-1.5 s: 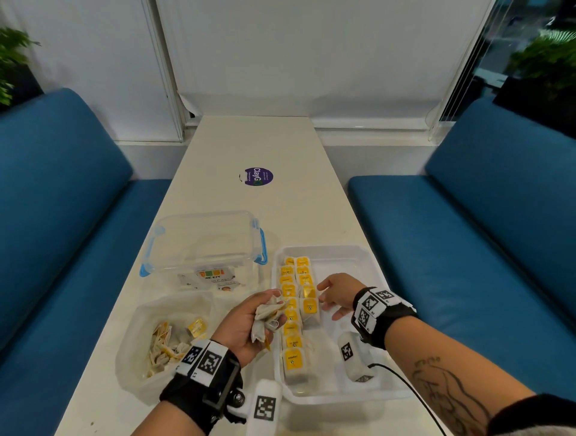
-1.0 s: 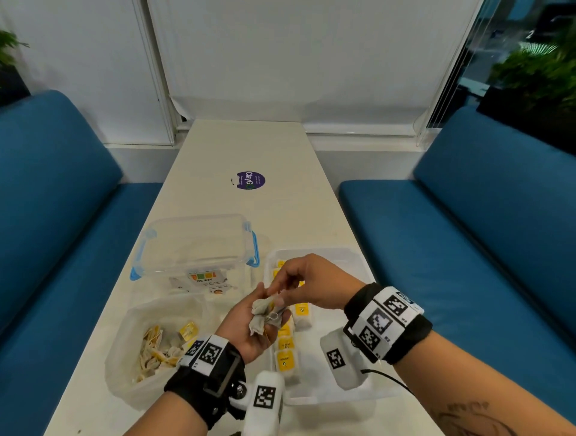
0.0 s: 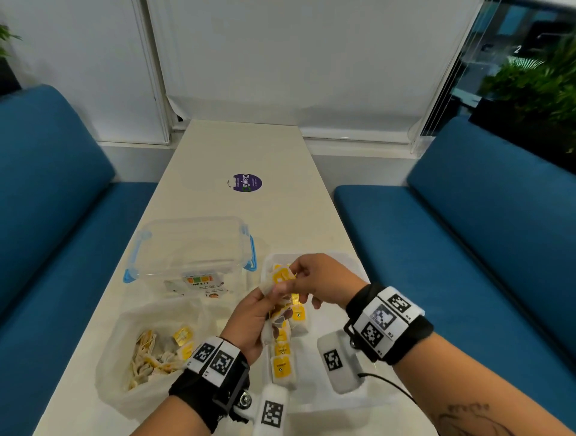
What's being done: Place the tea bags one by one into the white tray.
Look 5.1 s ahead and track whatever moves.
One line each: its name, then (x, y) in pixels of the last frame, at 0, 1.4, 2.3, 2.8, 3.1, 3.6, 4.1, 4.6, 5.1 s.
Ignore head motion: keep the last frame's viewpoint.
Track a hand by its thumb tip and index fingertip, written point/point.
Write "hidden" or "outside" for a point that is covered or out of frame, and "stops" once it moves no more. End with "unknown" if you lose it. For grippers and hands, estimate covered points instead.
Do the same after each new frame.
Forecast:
bunch of tea bags: (274, 322) (275, 313) (252, 333) (259, 329) (266, 330) (269, 305) (260, 316) (253, 316) (231, 343)
tea bag with yellow tag: (282, 276) (297, 280) (300, 329) stops
tea bag with yellow tag: hidden hidden hidden hidden (278, 315) (285, 314) (290, 294) (300, 299) (301, 345)
left hand: (278, 283)/(289, 287) (287, 296)/(286, 286) (260, 310)/(262, 303) (265, 298)/(273, 297) (278, 293)/(283, 290) (283, 302)/(279, 295) (270, 293)/(273, 288) (269, 308)/(271, 299) (250, 336)/(253, 331)
right hand: (273, 284)/(286, 281) (302, 274)/(300, 278) (306, 325)/(311, 329) (282, 309)/(281, 299) (286, 311)/(287, 309) (278, 298)/(293, 306) (295, 282)/(296, 290) (303, 289)/(304, 294) (304, 335)/(307, 342)

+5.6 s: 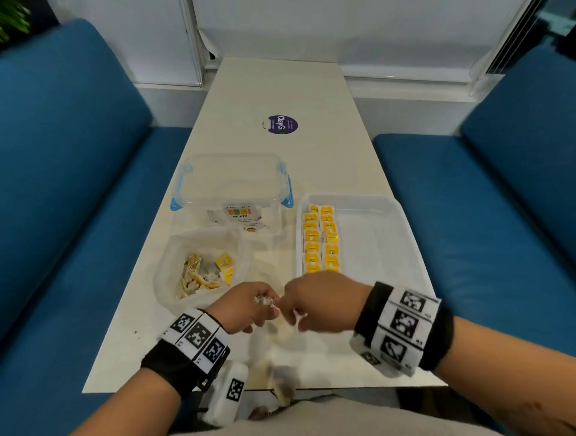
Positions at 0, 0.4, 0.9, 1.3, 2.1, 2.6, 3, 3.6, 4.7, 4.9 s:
bunch of tea bags: (265, 301) (255, 310) (270, 261) (302, 236) (291, 250) (294, 251) (296, 254) (309, 246) (311, 237) (313, 243)
tea bag with yellow tag: hidden hidden (281, 279) (323, 240) (348, 253) (334, 288) stops
tea bag with yellow tag: hidden hidden hidden hidden hidden hidden hidden (322, 232) (336, 227) (352, 230)
left hand: (279, 309)/(281, 306) (269, 317)/(273, 313) (293, 261)/(296, 256) (334, 227)/(328, 221) (293, 233)/(295, 225) (297, 248)/(302, 231) (297, 252)/(302, 235) (312, 226)/(324, 222) (333, 239)/(333, 229) (331, 248)/(328, 228)
right hand: (298, 323)/(289, 319) (285, 378)/(271, 377) (297, 281)/(296, 273) (323, 239)/(321, 233) (360, 248)/(349, 245) (342, 282)/(344, 284) (339, 285)/(351, 277) (314, 236)/(327, 225) (343, 222)/(349, 222) (355, 222)/(365, 227)

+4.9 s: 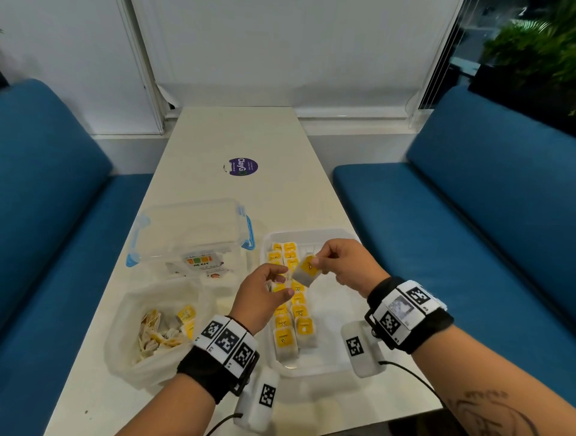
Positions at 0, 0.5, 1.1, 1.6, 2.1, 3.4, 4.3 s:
bunch of tea bags: (275, 285) (260, 295) hidden hidden hidden hidden hidden
tea bag with yellow tag: (307, 270) (318, 338) (306, 343) stops
tea bag with yellow tag: hidden hidden hidden (280, 279) (286, 268) (313, 247) (305, 248)
left hand: (292, 288)/(288, 268) (271, 291)/(275, 285) (265, 290)/(271, 289) (279, 290)/(286, 265) (287, 275)/(290, 251) (274, 303)/(270, 270) (275, 305)/(271, 273)
right hand: (311, 260)/(320, 264) (318, 325)/(317, 326) (307, 337)/(311, 332) (301, 269)/(286, 262) (299, 262)/(291, 250) (319, 241)/(313, 241) (311, 253)/(313, 254)

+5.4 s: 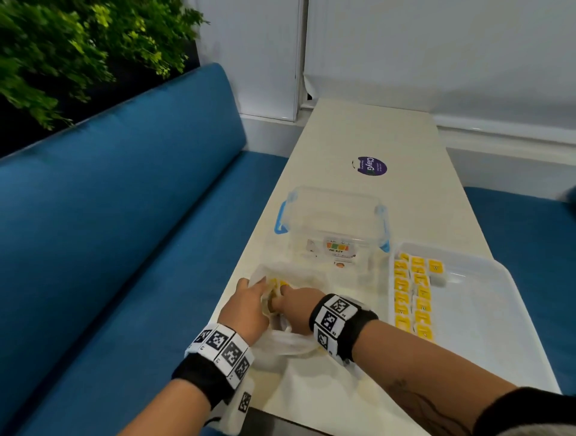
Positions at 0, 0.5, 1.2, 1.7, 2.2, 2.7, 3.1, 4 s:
bunch of tea bags: (273, 298) (283, 301) (338, 227) (405, 262) (427, 275) (413, 279) (411, 281) (402, 291)
tea bag with yellow tag: hidden hidden hidden hidden (433, 254) (472, 226) (469, 255) (439, 277)
tea bag with yellow tag: hidden hidden hidden hidden hidden (425, 277) (421, 279) (417, 289)
left hand: (260, 313)/(268, 276) (271, 309)/(278, 278) (286, 212)/(316, 219) (411, 235)/(418, 237) (433, 253)/(431, 246) (416, 253)/(420, 250) (414, 256)/(416, 255) (404, 268)/(409, 266)
right hand: (293, 327)/(272, 308) (294, 310)/(287, 291) (344, 244)/(351, 226) (416, 267)/(400, 248) (447, 249)/(448, 255) (479, 222)/(483, 226) (478, 250)/(474, 254) (442, 260)/(454, 265)

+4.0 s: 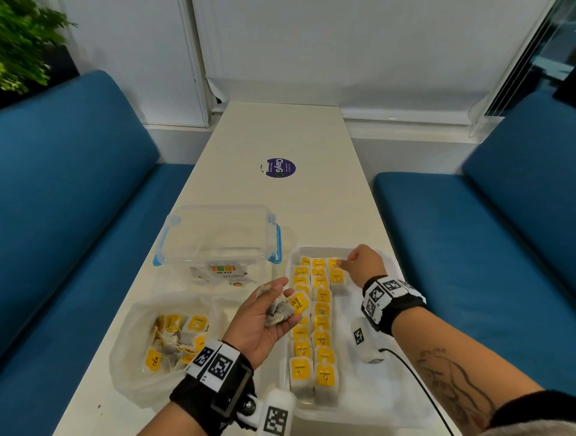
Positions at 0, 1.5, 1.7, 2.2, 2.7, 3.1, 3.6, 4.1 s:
bunch of tea bags: (282, 307) (268, 317) (266, 318) (274, 313) (294, 305) (299, 316) (289, 311) (287, 316)
tea bag with yellow tag: (298, 302) (344, 296) (341, 292) stops
tea bag with yellow tag: hidden hidden hidden hidden hidden (296, 300) (314, 292) (339, 276)
left hand: (281, 283)/(289, 278) (270, 297)/(276, 293) (266, 298)/(273, 295) (275, 293)/(283, 293) (288, 277)/(306, 281) (290, 284)/(310, 281) (310, 297)/(310, 293) (299, 292)/(300, 297)
right hand: (336, 259)/(348, 262) (350, 292)/(349, 289) (347, 288)/(347, 285) (349, 281)/(352, 281) (301, 298)/(312, 287) (304, 301)/(314, 300) (335, 292)/(311, 282) (337, 274)/(343, 275)

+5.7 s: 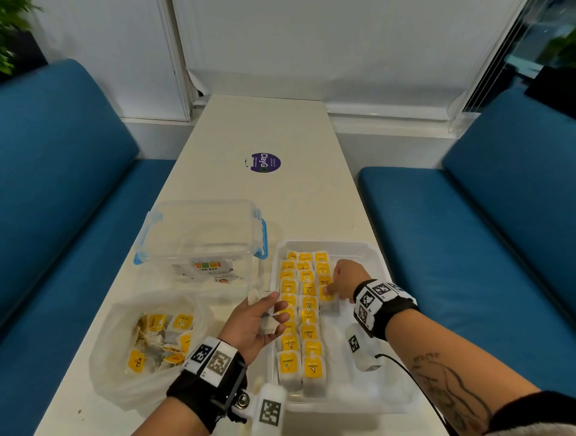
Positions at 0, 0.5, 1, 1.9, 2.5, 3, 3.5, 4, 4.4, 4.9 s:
bunch of tea bags: (266, 316) (271, 315) (280, 316) (278, 324) (298, 338) (296, 332) (279, 315) (270, 317) (278, 313) (295, 300)
tea bag with yellow tag: hidden hidden (285, 303) (294, 293) (319, 299) (318, 297) (337, 303) (330, 308) (328, 309) hidden
left hand: (279, 292)/(281, 294) (273, 281)/(287, 295) (271, 273)/(295, 297) (283, 292)/(289, 282) (326, 319)/(326, 307) (319, 306)/(314, 307) (285, 302)/(293, 284) (278, 305)/(286, 288) (284, 299)/(293, 284) (288, 275)/(306, 269)
right hand: (323, 292)/(335, 282) (330, 286)/(336, 284) (277, 309)/(281, 289) (293, 289)/(300, 295) (320, 280)/(320, 283) (317, 282)/(319, 283) (341, 293)/(337, 294) (342, 307)/(339, 302) (331, 281)/(342, 278) (298, 308)/(286, 287)

